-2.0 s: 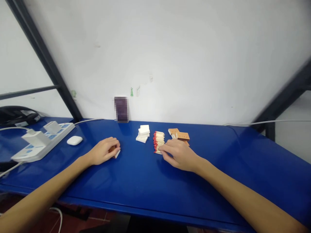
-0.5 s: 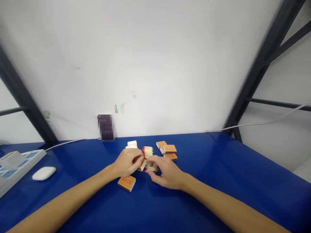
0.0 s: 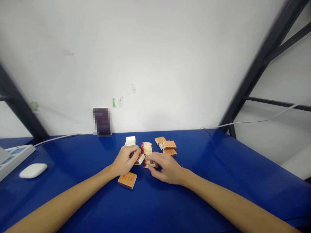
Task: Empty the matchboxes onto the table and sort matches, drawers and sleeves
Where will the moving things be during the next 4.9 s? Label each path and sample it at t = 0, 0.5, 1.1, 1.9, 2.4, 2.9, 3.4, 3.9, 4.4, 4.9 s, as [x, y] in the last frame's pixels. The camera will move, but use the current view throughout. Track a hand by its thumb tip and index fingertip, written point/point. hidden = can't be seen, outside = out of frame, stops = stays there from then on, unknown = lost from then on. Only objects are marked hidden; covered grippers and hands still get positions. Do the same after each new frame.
orange matchbox sleeve: [139, 160] [144, 167] [144, 162] [146, 159] stops
left hand: [141, 150]/[139, 159] [145, 156]/[142, 166] [139, 150]/[140, 159] [134, 149]/[131, 150] [134, 148]/[128, 155] [136, 151]/[133, 157] [134, 147]/[129, 154] [134, 147]/[133, 149] [132, 145]/[132, 150] [132, 144]/[130, 151]
right hand: [150, 167]/[145, 162] [147, 175]/[146, 166] [150, 164]/[155, 165] [153, 161]/[157, 163] [153, 160]/[157, 162] stops

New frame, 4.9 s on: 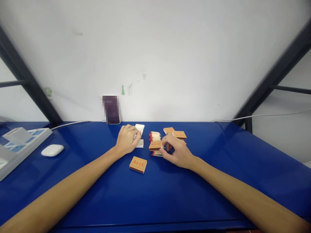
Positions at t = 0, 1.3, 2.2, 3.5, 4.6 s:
orange matchbox sleeve: [156, 146] [156, 144] [158, 141] [181, 123] [172, 130]
left hand: [140, 131]/[138, 138] [136, 130]/[137, 127] [149, 138]/[154, 135] [153, 143]/[152, 136] [153, 146]/[153, 137]
right hand: [161, 149]/[165, 148] [163, 148]/[164, 146] [163, 146]/[161, 145] [187, 127]/[184, 126] [183, 123]/[180, 125]

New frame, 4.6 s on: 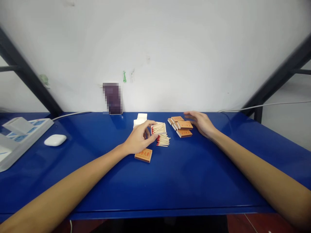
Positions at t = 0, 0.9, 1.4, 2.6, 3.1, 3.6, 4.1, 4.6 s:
white matchbox drawer: [158, 129] [162, 137] [163, 137] [162, 140] stops
bunch of red-tipped matches: [158, 128] [162, 136] [163, 134] hidden hidden hidden hidden hidden
left hand: [158, 135]/[158, 127] [162, 141]/[164, 133] [161, 139]/[163, 134] [157, 140]/[164, 134] stops
right hand: [189, 112]/[185, 115] [167, 142]/[160, 137] [168, 139]/[161, 137] [167, 142]/[161, 136] stops

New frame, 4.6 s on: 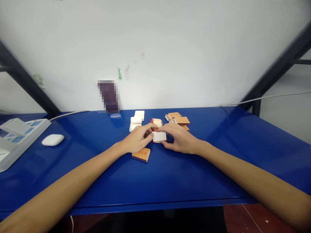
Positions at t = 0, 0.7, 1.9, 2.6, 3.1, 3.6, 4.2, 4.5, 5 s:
white matchbox drawer: [159, 136] [159, 136] [160, 134] [161, 134] [163, 137] [161, 144] [163, 140] [163, 138] [157, 134]
left hand: [154, 134]/[160, 130] [153, 134]/[160, 130] [153, 134]/[160, 127] [155, 132]/[159, 128] [155, 131]/[159, 127] [155, 131]/[159, 127] [155, 132]/[159, 128] [155, 131]/[154, 135] [157, 136]/[157, 132]
right hand: [163, 141]/[155, 133] [163, 141]/[155, 133] [162, 139]/[155, 129] [163, 137]/[157, 130] [166, 141]/[157, 132] [167, 146]/[156, 143] [168, 143]/[159, 143] [166, 141]/[158, 139] [162, 138]/[154, 136]

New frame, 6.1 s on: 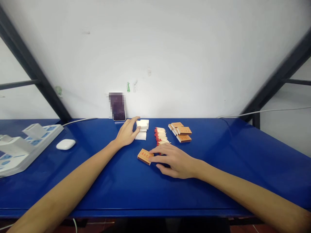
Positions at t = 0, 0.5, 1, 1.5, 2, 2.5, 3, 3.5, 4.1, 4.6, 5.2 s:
orange matchbox sleeve: [145, 157] [155, 158] [156, 162] [157, 160] [157, 148] [158, 145] [168, 144] [167, 142] [169, 145] [173, 145] [174, 145]
left hand: [139, 126]/[140, 118] [144, 133]/[147, 130] [160, 154]/[157, 155] [162, 154]/[155, 156] [161, 152]/[160, 145] [163, 151]/[162, 138] [162, 148]/[163, 139] [160, 146]/[161, 139] [163, 149]/[163, 140] [162, 149]/[163, 140] [161, 148]/[161, 141]
right hand: [159, 165]/[150, 163] [162, 161]/[158, 162] [161, 164]/[158, 164] [160, 164]/[159, 166] [168, 150]/[159, 148] [166, 151]/[161, 144] [175, 151]/[172, 145] [175, 148]/[176, 144] [167, 151]/[163, 148] [169, 150]/[167, 145] [168, 150]/[165, 142]

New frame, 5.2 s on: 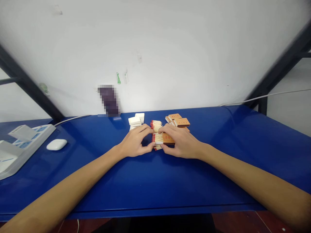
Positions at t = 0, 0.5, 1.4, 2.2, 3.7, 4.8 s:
orange matchbox sleeve: [169, 138] [172, 135] [173, 141] [173, 144] hidden hidden
white matchbox drawer: [158, 139] [155, 134] [158, 139] [161, 146] [159, 138] [161, 135]
bunch of red-tipped matches: [158, 138] [155, 132] [157, 137] [159, 141] [160, 147] [160, 147]
left hand: [154, 143]/[155, 135] [149, 138]/[150, 131] [152, 142]/[153, 136] [155, 146]/[153, 145] [154, 139]/[148, 143] [155, 145]/[144, 148]
right hand: [162, 145]/[159, 136] [164, 139]/[159, 131] [167, 144]/[166, 142] [168, 147]/[169, 148] [165, 136]/[162, 136] [165, 131]/[164, 134]

